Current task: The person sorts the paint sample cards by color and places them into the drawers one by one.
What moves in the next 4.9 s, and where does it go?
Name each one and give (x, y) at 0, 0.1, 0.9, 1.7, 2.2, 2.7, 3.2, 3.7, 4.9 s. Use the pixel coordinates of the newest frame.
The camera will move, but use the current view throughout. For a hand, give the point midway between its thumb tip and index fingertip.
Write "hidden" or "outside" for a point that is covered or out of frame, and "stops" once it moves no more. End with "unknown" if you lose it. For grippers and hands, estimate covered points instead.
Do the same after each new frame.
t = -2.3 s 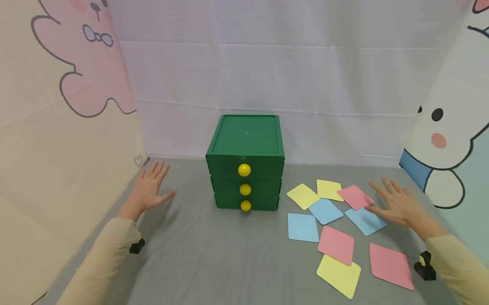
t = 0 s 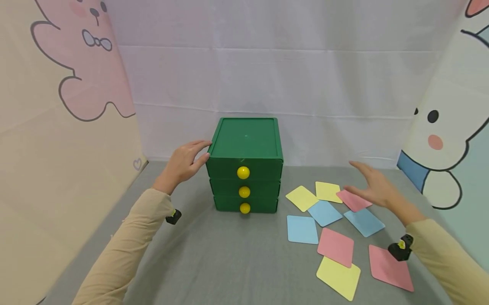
green drawer with yellow knob: (244, 168) (244, 168) (244, 168) (244, 168) (244, 168) (244, 168) (244, 167) (244, 169) (243, 187)
right hand: (346, 175) (343, 173) (306, 171) (271, 171) (246, 178) (241, 175) (242, 173) (242, 175) (242, 204)

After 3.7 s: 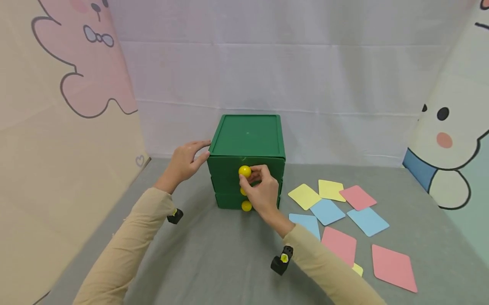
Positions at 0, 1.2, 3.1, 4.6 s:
green drawer with yellow knob: (246, 167) (244, 186) (241, 192) (241, 192)
right hand: (244, 173) (242, 203) (239, 211) (337, 244)

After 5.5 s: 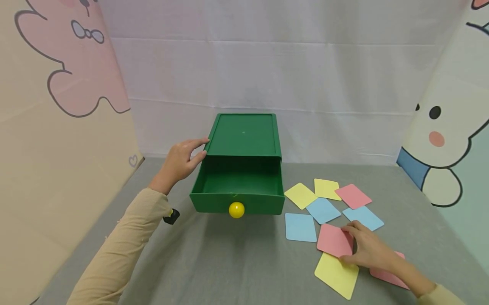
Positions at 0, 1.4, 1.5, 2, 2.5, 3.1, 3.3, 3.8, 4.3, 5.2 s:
pink paint sample card: (335, 241) (325, 181) (320, 177) (282, 162) (246, 169) (224, 171) (221, 172) (224, 187) stops
right hand: (338, 245) (331, 186) (326, 181) (288, 165) (251, 170) (230, 173) (227, 174) (228, 173) (247, 167) (338, 187)

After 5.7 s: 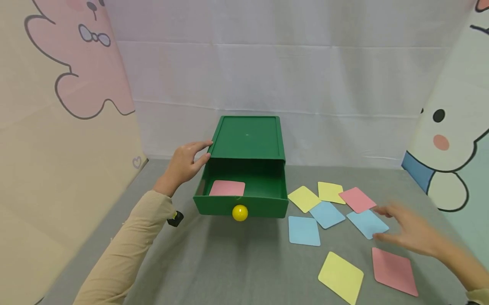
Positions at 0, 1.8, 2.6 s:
pink paint sample card: (394, 271) (391, 260) hidden
right hand: (371, 224) (398, 244) unknown

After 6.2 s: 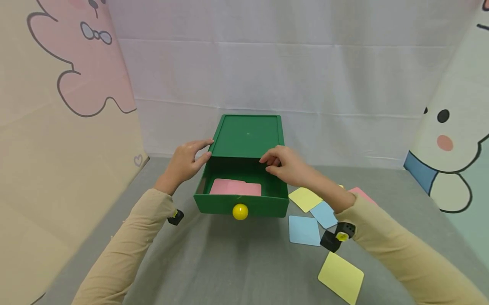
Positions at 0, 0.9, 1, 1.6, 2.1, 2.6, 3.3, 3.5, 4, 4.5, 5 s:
pink paint sample card: (363, 195) (363, 195) (363, 195) (363, 195) (358, 201) (360, 200) (363, 184) (360, 176) (344, 157) (312, 147) (271, 163)
right hand: (264, 166) (355, 183) (356, 185) (368, 201) (368, 205) (377, 199) (377, 178) (374, 170) (359, 147) (327, 135) (286, 148)

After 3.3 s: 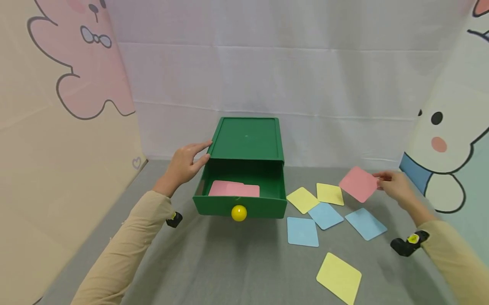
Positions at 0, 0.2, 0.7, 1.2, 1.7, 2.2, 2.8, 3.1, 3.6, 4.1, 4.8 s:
pink paint sample card: (359, 185) (355, 176) (339, 157) (307, 147) (268, 163) (257, 181) (257, 186) (257, 187) (258, 192) stops
right hand: (374, 179) (370, 170) (354, 148) (322, 136) (282, 149) (269, 171) (267, 176) (270, 171) (293, 159) (298, 178) (263, 216)

